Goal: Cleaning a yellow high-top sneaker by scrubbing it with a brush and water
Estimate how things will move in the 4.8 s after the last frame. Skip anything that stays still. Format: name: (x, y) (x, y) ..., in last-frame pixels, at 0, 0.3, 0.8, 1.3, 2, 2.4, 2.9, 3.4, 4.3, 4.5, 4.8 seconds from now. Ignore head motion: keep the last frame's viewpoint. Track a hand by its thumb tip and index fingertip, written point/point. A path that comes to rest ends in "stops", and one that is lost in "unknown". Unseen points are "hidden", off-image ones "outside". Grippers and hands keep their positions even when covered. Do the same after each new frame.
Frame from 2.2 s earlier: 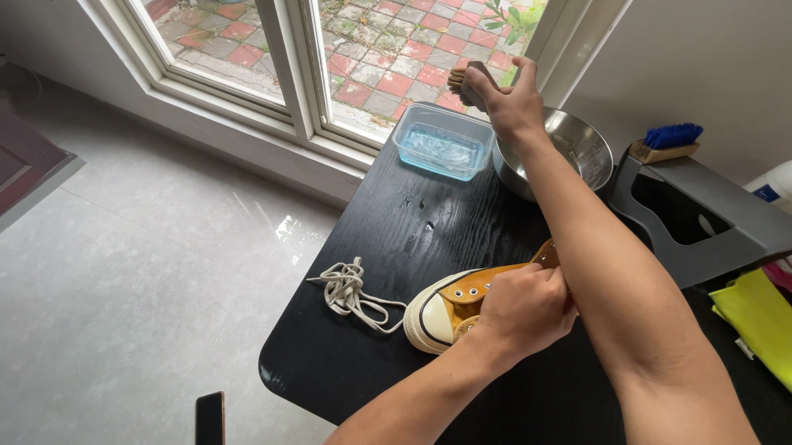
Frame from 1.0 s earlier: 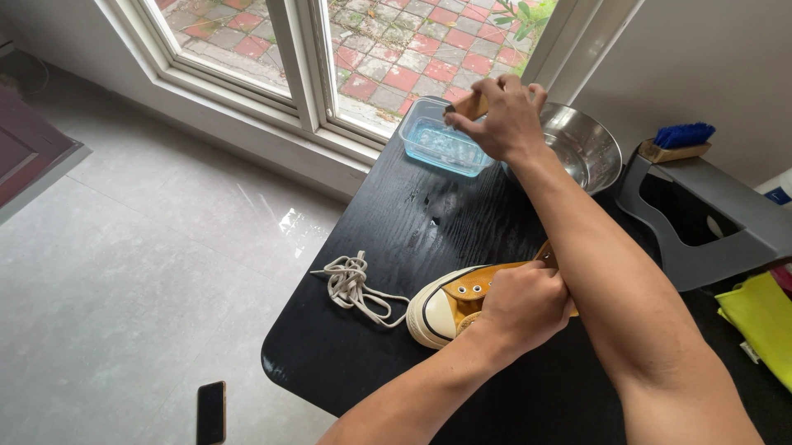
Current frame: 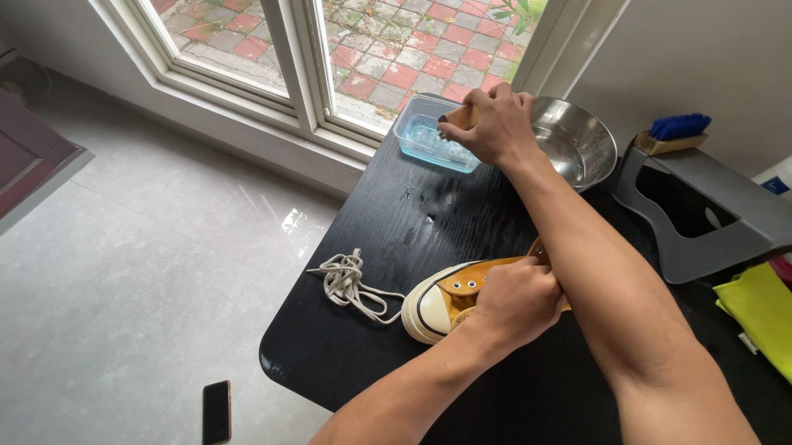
yellow high-top sneaker: (479, 286) (484, 284) (518, 287) (527, 288) (519, 285) (520, 289) (525, 290) (540, 294) (551, 300) stops
wooden brush with brown bristles: (465, 119) (492, 76) (680, 170) (637, 293) (651, 289) (654, 291) (676, 293) (641, 298) (627, 300) (652, 292) (658, 289)
left hand: (561, 281)/(547, 298) (582, 276)/(559, 290) (573, 272)/(553, 278) (582, 276)/(590, 277) (555, 269)/(573, 274) (557, 272)/(575, 273) (560, 269)/(580, 269) (597, 277)/(620, 266) (625, 263)/(642, 264) (613, 271)/(633, 269) (604, 270)/(630, 267)
right hand: (438, 125)/(463, 106) (468, 76)/(511, 47) (707, 198)/(723, 172) (592, 326)/(673, 305) (601, 315)/(668, 314) (605, 320)/(670, 319) (625, 325)/(693, 325) (596, 333)/(657, 329) (581, 338)/(642, 334) (601, 326)/(659, 324) (612, 318)/(663, 322)

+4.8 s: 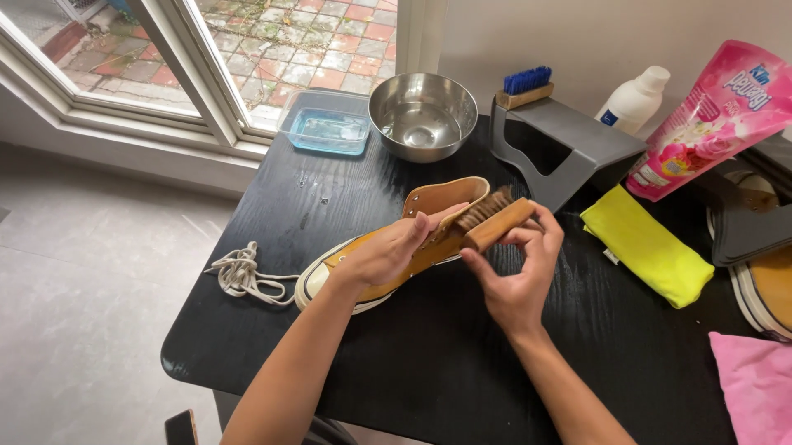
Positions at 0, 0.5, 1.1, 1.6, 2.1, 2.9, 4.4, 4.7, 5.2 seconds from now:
wooden brush with brown bristles: (494, 220) (481, 219) (469, 233) (496, 222) (495, 228) (484, 232) (479, 237) (421, 273) (427, 266)
left hand: (427, 209)/(468, 206) (420, 203)/(468, 203) (428, 205)/(468, 203) (433, 221)/(451, 216) (426, 210)/(438, 227) (430, 209)/(440, 218) (426, 201)/(437, 212) (428, 201)/(440, 209) (431, 204)/(444, 209)
right hand: (461, 253)/(505, 248) (452, 258)/(499, 243) (439, 275)/(486, 256) (468, 252)/(508, 244) (466, 259)/(511, 253) (457, 264)/(499, 257) (455, 266)/(500, 259) (396, 311)/(439, 292) (405, 306)/(448, 287)

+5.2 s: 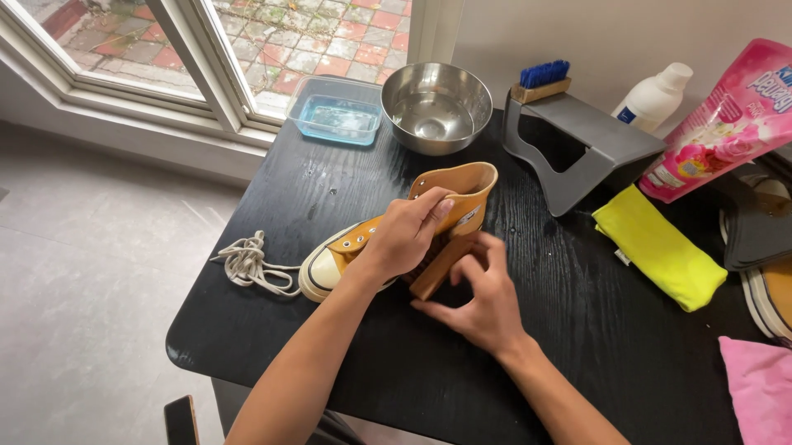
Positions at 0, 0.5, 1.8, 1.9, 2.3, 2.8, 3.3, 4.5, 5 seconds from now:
yellow high-top sneaker: (405, 232) (406, 234) (439, 223) stops
wooden brush with brown bristles: (438, 263) (446, 260) (540, 211) (543, 210) (525, 213) (516, 222) (532, 214) (481, 240) (507, 233)
left hand: (447, 200)/(458, 206) (449, 203)/(466, 202) (473, 223)/(491, 202) (464, 224)/(492, 197) (452, 229)/(485, 200) (450, 224)/(487, 197) (449, 221)/(476, 194) (448, 214)/(464, 211) (451, 215)/(464, 212)
right hand: (414, 303)/(459, 286) (422, 296)/(463, 281) (504, 239)/(553, 250) (508, 237)/(558, 248) (494, 241)/(546, 250) (488, 256)/(542, 256) (499, 241)/(550, 246) (454, 274)/(505, 263) (481, 261)/(531, 261)

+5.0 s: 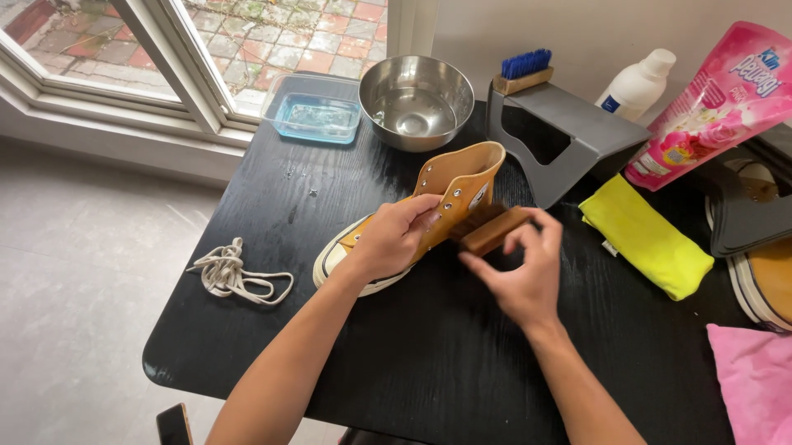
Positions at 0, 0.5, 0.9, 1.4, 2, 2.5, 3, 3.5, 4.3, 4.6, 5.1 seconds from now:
wooden brush with brown bristles: (491, 227) (502, 221) (443, 257) (432, 263) (441, 257) (440, 258) (443, 252) (420, 268) (481, 231) (475, 236) (544, 209)
right hand: (465, 258)/(517, 255) (476, 249)/(526, 251) (423, 297)/(464, 279) (407, 302)/(451, 290) (419, 296)/(466, 281) (411, 294)/(458, 288) (414, 288)/(463, 281) (394, 305)/(443, 293) (452, 264)/(506, 262) (445, 269)/(497, 269) (515, 233)/(564, 239)

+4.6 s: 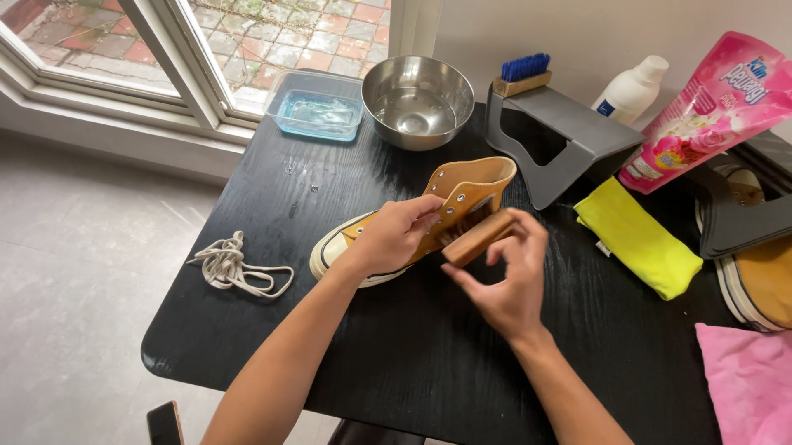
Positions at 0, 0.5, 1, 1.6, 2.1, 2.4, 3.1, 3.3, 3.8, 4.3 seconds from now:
wooden brush with brown bristles: (475, 235) (543, 210) (496, 227) (523, 218) (515, 222) (492, 232) (520, 219) (473, 240) (478, 239) (532, 215)
right hand: (446, 266)/(496, 267) (514, 232)/(561, 239) (473, 256)/(514, 257) (492, 239)/(537, 252) (486, 247)/(533, 254) (467, 261)/(514, 260) (495, 245)/(546, 252) (446, 273)/(496, 273) (450, 273)/(501, 268) (502, 238)/(559, 249)

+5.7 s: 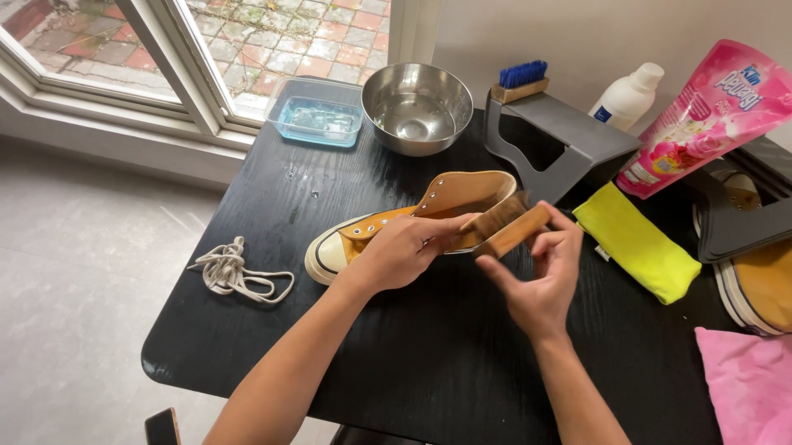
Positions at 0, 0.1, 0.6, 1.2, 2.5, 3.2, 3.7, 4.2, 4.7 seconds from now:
wooden brush with brown bristles: (509, 227) (504, 228) (555, 211) (551, 215) (563, 218) (565, 215) (573, 211) (533, 232) (553, 219)
left hand: (454, 236)/(478, 212) (457, 235)/(481, 210) (438, 225)/(461, 212) (437, 222)/(445, 219) (460, 194)/(448, 209) (471, 214)/(447, 227) (474, 216)/(450, 229) (472, 213)/(487, 212) (453, 249)/(506, 220)
right hand: (482, 259)/(543, 256) (477, 263)/(538, 257) (526, 235)/(579, 246) (520, 241)/(572, 247) (573, 222)/(592, 230) (615, 218)/(565, 199) (640, 226)/(569, 197) (534, 263)/(566, 206) (524, 249)/(591, 223)

